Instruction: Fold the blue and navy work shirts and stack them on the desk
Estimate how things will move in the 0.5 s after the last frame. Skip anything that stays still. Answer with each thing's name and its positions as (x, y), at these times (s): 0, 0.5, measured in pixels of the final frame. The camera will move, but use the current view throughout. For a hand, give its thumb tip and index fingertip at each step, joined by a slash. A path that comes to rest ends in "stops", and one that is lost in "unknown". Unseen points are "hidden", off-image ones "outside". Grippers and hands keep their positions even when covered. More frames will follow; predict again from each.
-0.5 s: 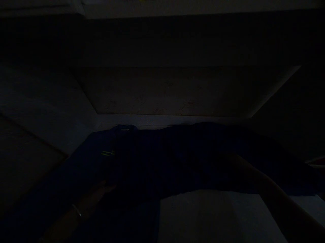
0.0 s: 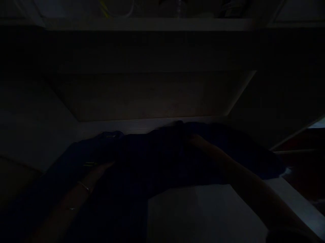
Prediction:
dark navy work shirt: (185, 157) (212, 151)
left hand: (117, 163)/(117, 169) (165, 144)/(165, 146)

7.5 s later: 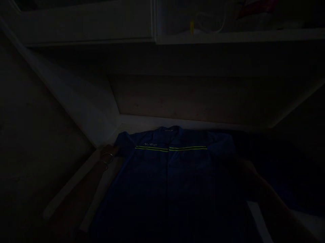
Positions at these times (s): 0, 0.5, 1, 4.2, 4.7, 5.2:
blue work shirt with yellow stripes: (168, 188) (168, 185) (177, 182) (167, 165) (195, 145) (249, 167)
left hand: (121, 145)/(114, 149) (123, 134)/(124, 135) (154, 150)/(151, 143) unknown

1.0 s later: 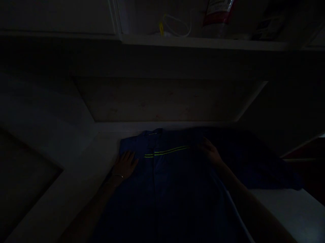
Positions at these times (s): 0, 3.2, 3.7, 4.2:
blue work shirt with yellow stripes: (165, 189) (153, 173) (178, 147) (224, 160)
right hand: (198, 144)/(197, 144) (191, 153)/(189, 156) unknown

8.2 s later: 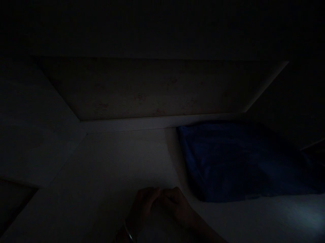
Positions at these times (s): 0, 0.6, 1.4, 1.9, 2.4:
blue work shirt with yellow stripes: (241, 161) (241, 161) (241, 161) (233, 156) (254, 208)
right hand: (156, 196)/(162, 211) (157, 196)/(161, 210) (169, 204)/(174, 219) unknown

